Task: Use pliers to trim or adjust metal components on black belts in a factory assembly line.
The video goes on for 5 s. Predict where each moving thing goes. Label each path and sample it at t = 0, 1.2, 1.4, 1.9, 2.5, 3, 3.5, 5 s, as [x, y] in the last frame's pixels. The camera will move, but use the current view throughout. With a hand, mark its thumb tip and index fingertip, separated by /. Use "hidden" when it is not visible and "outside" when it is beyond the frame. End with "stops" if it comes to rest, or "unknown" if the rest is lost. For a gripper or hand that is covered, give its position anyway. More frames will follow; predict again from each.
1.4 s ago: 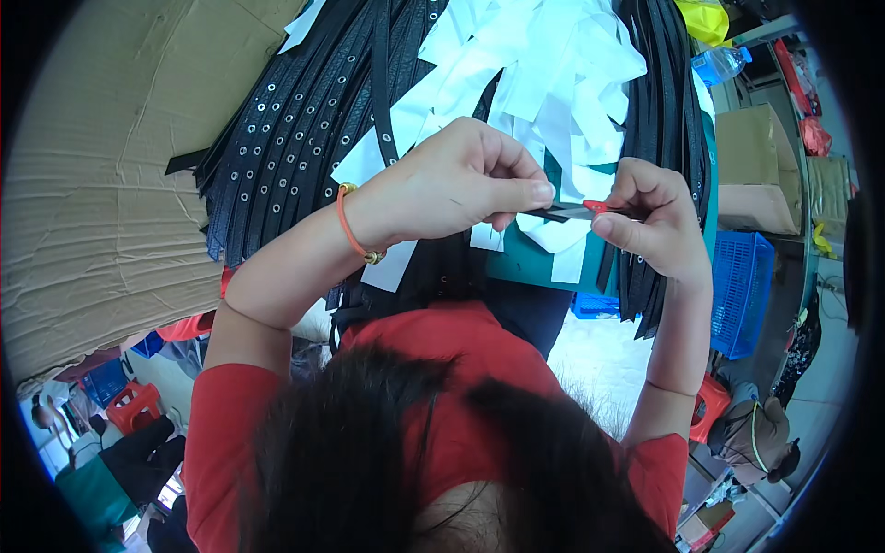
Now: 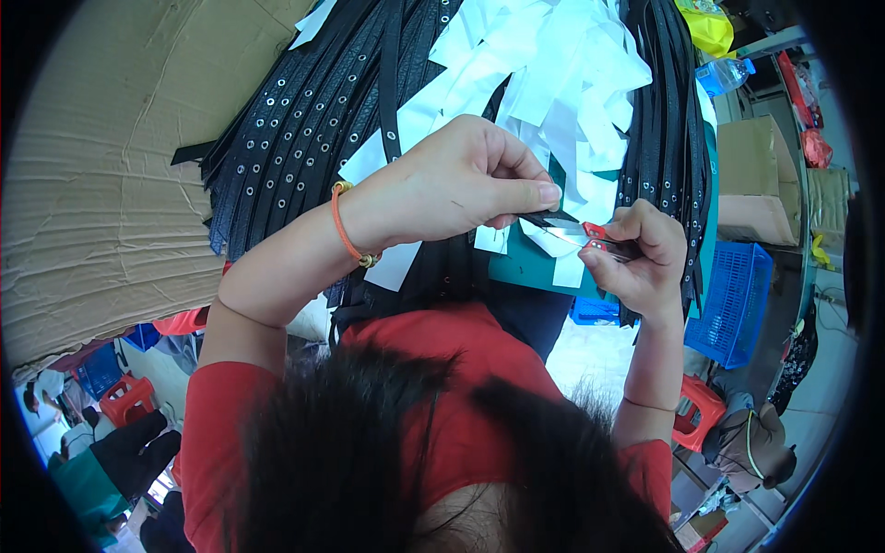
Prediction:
red-handled thread snips: [592, 236] [655, 147] [661, 133] [644, 138] [635, 199] [619, 175] [662, 130] [634, 206]
black belt with eyelets: [390, 131] [529, 161] [533, 153] [537, 174] [572, 159] [564, 153] [571, 163] [544, 155]
left hand: [557, 202]/[543, 207] [517, 88]/[528, 133] [572, 157]/[578, 127] [587, 177]/[597, 157] [589, 130]/[584, 130] [574, 123]/[573, 105] [605, 120]/[599, 143] [567, 182]/[585, 159]
right hand: [578, 255]/[621, 246] [632, 155]/[636, 185] [649, 144]/[645, 180] [627, 150]/[622, 169] [624, 207]/[651, 220] [617, 184]/[633, 203] [635, 136]/[624, 137] [636, 215]/[654, 224]

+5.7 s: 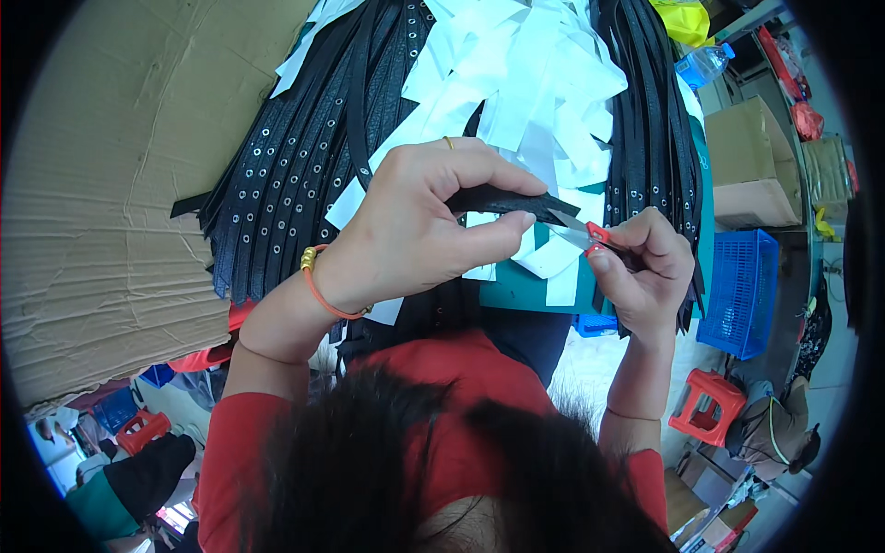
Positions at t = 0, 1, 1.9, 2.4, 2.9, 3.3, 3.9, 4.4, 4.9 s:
red-handled thread snips: [592, 238] [593, 235] [607, 177] [651, 203] [616, 257] [563, 304] [511, 331] hidden hidden
black belt with eyelets: [491, 200] [496, 199] [502, 205] [476, 154] [428, 142] [394, 104] [396, 76] [441, 132] [451, 170]
left hand: [511, 223]/[533, 193] [516, 221]/[541, 189] [522, 227]/[552, 189] [487, 181]/[506, 119] [465, 174]/[492, 129] [423, 183]/[446, 96] [370, 107]/[385, 42] [323, 7]/outside outside
right hand: [588, 253]/[614, 247] [586, 248]/[619, 248] [602, 203]/[593, 201] [639, 197]/[631, 198] [584, 260]/[589, 263] [528, 300]/[542, 306] [486, 332]/[503, 335] [560, 383]/[566, 386] [590, 377]/[590, 384]

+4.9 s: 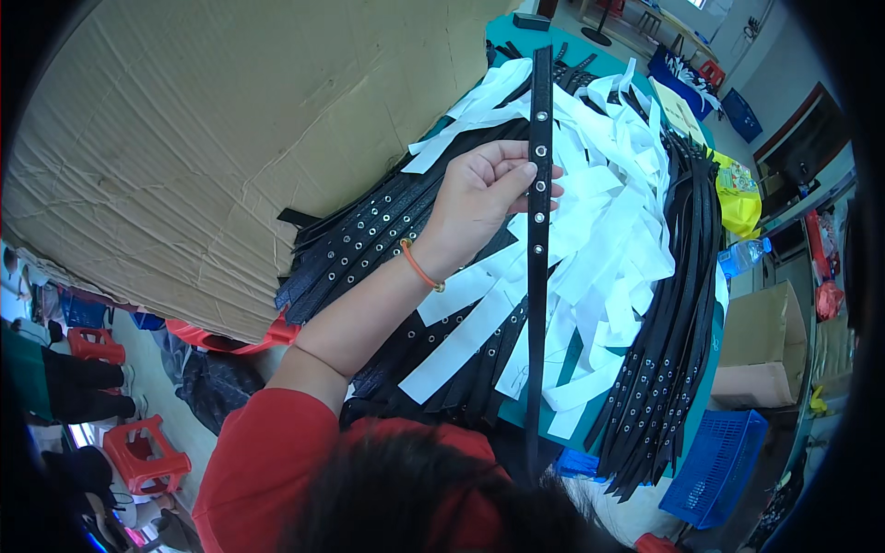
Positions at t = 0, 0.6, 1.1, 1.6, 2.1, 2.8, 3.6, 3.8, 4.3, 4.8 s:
red-handled thread snips: hidden [611, 421] [570, 419] [629, 372] [612, 371] [635, 363] [579, 363] stops
black belt with eyelets: [536, 304] [575, 360] [537, 351] [531, 375] [513, 409] [512, 416] [551, 377] [553, 377] [553, 380] [556, 372]
left hand: [534, 163]/[549, 153] [570, 325]/[585, 311] [568, 299]/[563, 245] [578, 324]/[582, 312] [581, 343]/[575, 351] [587, 353]/[581, 365] [542, 273]/[534, 226] [533, 271]/[534, 237] [562, 330]/[565, 304] [570, 327]/[566, 287]
right hand: [563, 488]/[561, 494] [564, 407]/[590, 417] [538, 420]/[555, 426] [614, 383]/[644, 384] [606, 387]/[633, 377] [641, 361]/[632, 365] [555, 372]/[562, 370] [557, 372]/[565, 367] [569, 368]/[566, 373] [559, 362]/[563, 365]

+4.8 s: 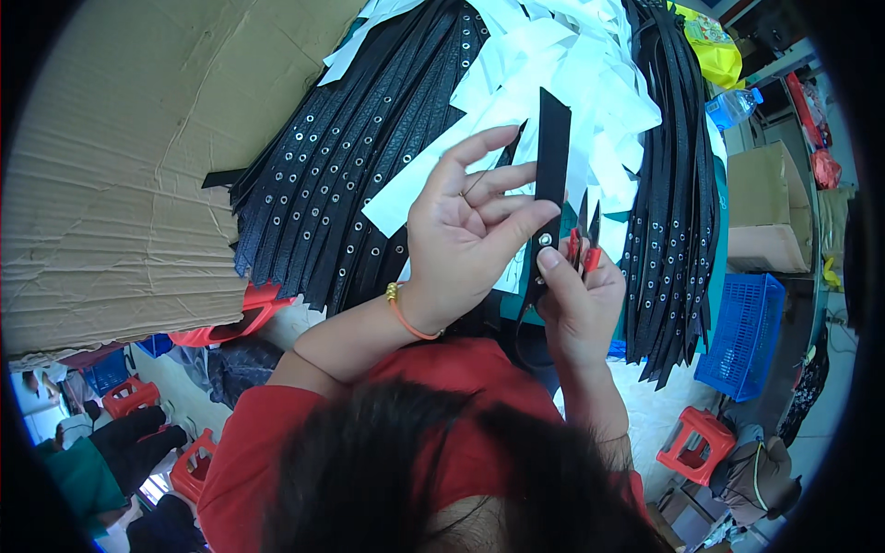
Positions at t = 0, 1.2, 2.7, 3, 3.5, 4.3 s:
red-handled thread snips: [584, 249] [591, 219] [664, 198] [604, 224] [621, 179] [640, 229]
black belt with eyelets: [539, 270] [550, 203] [571, 261] [572, 247] [581, 247] [581, 231]
left hand: [541, 197]/[521, 139] [542, 183]/[542, 181] [569, 213]/[568, 192] [537, 149]/[547, 157] [572, 266]/[581, 243] [543, 126]/[564, 124]
right hand: [543, 253]/[552, 256] [579, 234]/[612, 227] [653, 203]/[637, 195] [573, 242]/[578, 242] [599, 193]/[614, 219] [596, 267]/[626, 268]

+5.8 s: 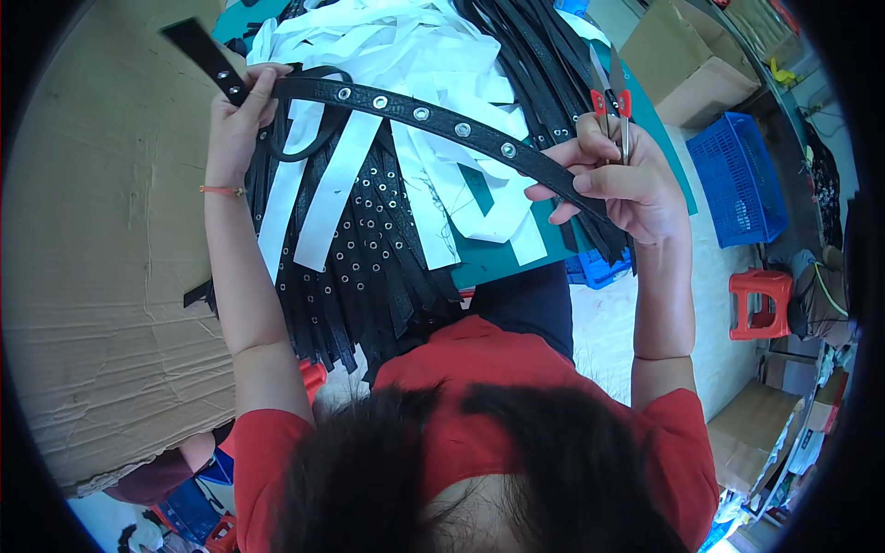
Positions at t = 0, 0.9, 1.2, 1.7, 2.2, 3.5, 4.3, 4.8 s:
red-handled thread snips: [610, 102] [431, 204] [387, 162] [391, 170] [386, 172] [404, 166] [471, 190] [772, 271]
black belt with eyelets: [401, 108] [265, 148] [268, 138] [275, 137] [282, 135] [301, 164] [346, 133] [490, 63]
left hand: [273, 71]/[289, 73] [307, 188]/[270, 134] [309, 223]/[275, 140] unknown
right hand: [591, 181]/[620, 157] [397, 231]/[426, 236] [370, 191]/[396, 158] [381, 191]/[402, 166] [376, 191]/[396, 169] [385, 196]/[419, 164] [460, 188]/[473, 217] [743, 279]/[755, 278]

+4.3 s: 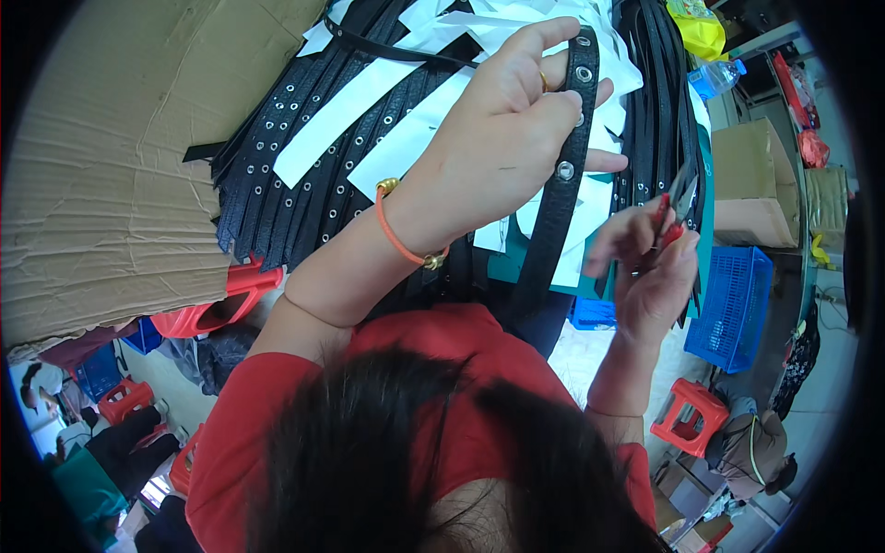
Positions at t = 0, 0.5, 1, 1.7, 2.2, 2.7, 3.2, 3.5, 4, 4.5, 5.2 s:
red-handled thread snips: [668, 221] [763, 393] [754, 324] [723, 293] [526, 214] [479, 170] [494, 180] [497, 179] [513, 228] [534, 226] [564, 225]
black belt with eyelets: [582, 76] [705, 117] [741, 113] hidden hidden hidden hidden hidden hidden hidden hidden
black belt with eyelets: hidden hidden hidden [253, 108] [235, 103] [360, 98] [387, 87] [386, 83] [393, 69] [484, 114] [493, 154]
left hand: [578, 105]/[571, 39] outside unknown
right hand: [670, 216]/[643, 243] [743, 388]/[749, 391] [731, 309]/[740, 319] [690, 264]/[679, 266] [465, 206]/[477, 226] [422, 214]/[462, 212] [430, 227]/[472, 217] [434, 233]/[475, 216] [466, 250]/[486, 249] [567, 385]/[569, 384] [507, 225]/[532, 236]

